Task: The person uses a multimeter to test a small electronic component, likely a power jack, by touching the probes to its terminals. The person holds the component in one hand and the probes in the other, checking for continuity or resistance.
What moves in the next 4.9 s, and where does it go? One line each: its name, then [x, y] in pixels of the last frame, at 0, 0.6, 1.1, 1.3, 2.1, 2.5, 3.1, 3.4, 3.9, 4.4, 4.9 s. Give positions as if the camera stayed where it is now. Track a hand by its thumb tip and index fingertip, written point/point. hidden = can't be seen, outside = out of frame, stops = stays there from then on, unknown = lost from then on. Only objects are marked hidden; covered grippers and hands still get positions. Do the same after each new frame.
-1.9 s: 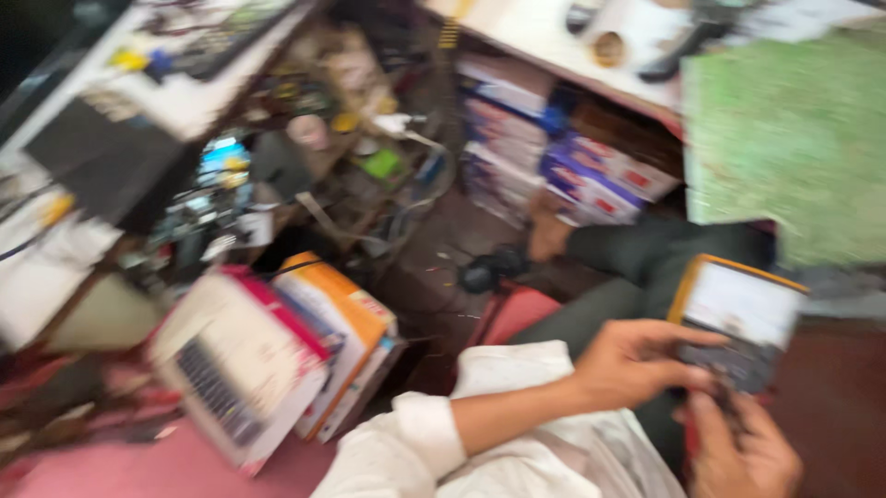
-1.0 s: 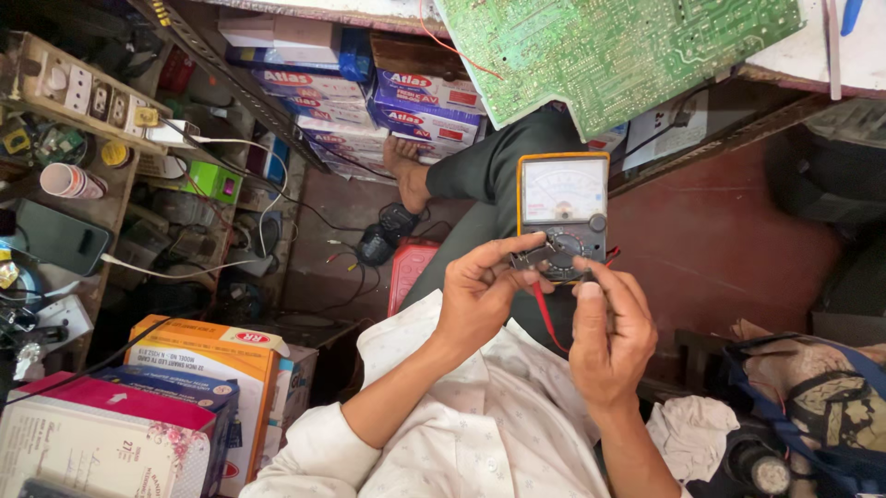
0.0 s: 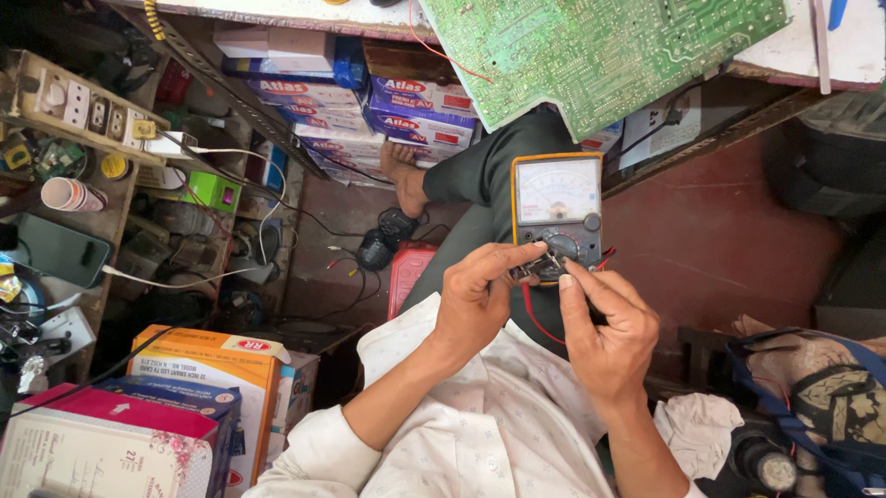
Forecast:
small black jack socket: [534, 264] [532, 262] [532, 263] [531, 263] [511, 225] [512, 225] [518, 236] [518, 236] [510, 229] stops
black multimeter probe: [569, 274] [543, 285] [542, 287] [542, 286] [574, 316] [568, 310] [560, 303] [566, 303] [572, 301] [565, 292] [567, 292]
left hand: [502, 270]/[538, 245] [502, 266]/[537, 244] [503, 268]/[537, 244] [501, 270]/[534, 245] [498, 238]/[518, 222] [500, 237]/[519, 223] [513, 252]/[524, 222] [516, 253]/[526, 223] [493, 236]/[515, 228] [502, 245]/[519, 225] [502, 243]/[518, 225]
right hand: [566, 277]/[570, 259] [546, 293]/[550, 271] [544, 294]/[546, 273] [544, 294]/[547, 275] [553, 306]/[556, 298] [547, 299]/[549, 301] [536, 294]/[535, 280] [541, 294]/[533, 292] [548, 296]/[535, 294] [542, 288]/[529, 290] [543, 286]/[533, 280]

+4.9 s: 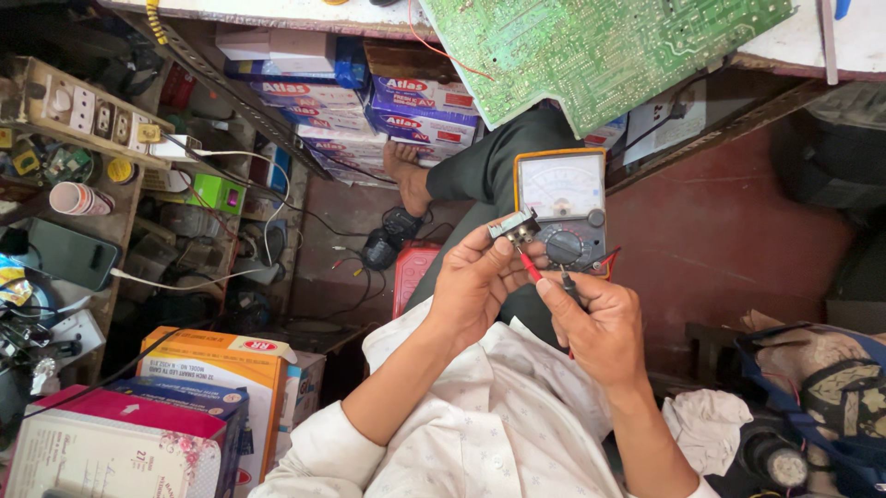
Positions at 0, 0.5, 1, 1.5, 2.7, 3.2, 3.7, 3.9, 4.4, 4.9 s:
small black jack socket: [515, 227] [515, 226] [514, 226] [521, 234] [529, 252] [531, 256] [532, 255] [534, 253] stops
black multimeter probe: [570, 288] [566, 288] [579, 287] [579, 287] [573, 269] [571, 271] [570, 272] [572, 273] [577, 301] [578, 306]
left hand: [505, 240]/[521, 222] [508, 241]/[521, 221] [506, 240]/[519, 220] [516, 248]/[529, 224] [535, 265]/[539, 235] [538, 266]/[541, 240] stops
right hand: [546, 283]/[537, 277] [544, 283]/[534, 271] [555, 279]/[546, 271] [555, 279]/[547, 267] [570, 268]/[573, 251] [567, 268]/[571, 253] [566, 268]/[569, 257] [568, 269]/[569, 256] [554, 278]/[557, 259] [553, 281]/[557, 264]

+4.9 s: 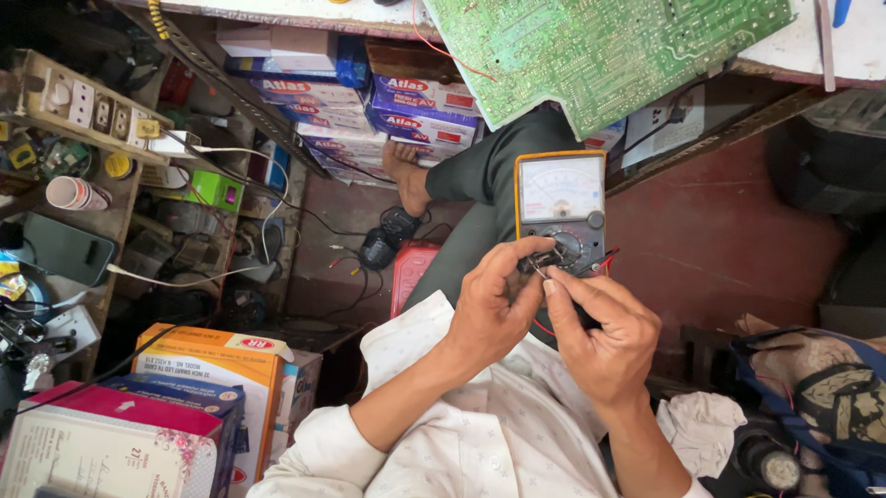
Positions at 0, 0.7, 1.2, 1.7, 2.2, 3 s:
small black jack socket: [540, 260] [546, 259] [556, 271] [557, 270] [565, 275] [573, 275]
black multimeter probe: [577, 308] [590, 279] hidden hidden hidden hidden
left hand: [539, 275]/[546, 242] [545, 280]/[528, 216] [556, 297]/[552, 253] [559, 296]/[549, 256] [563, 303]/[565, 252] [571, 303]/[574, 249]
right hand: [554, 283]/[558, 266] [584, 282]/[594, 258] [559, 296]/[558, 272] [568, 294]/[570, 281] [569, 295]/[569, 281] [578, 294]/[596, 270]

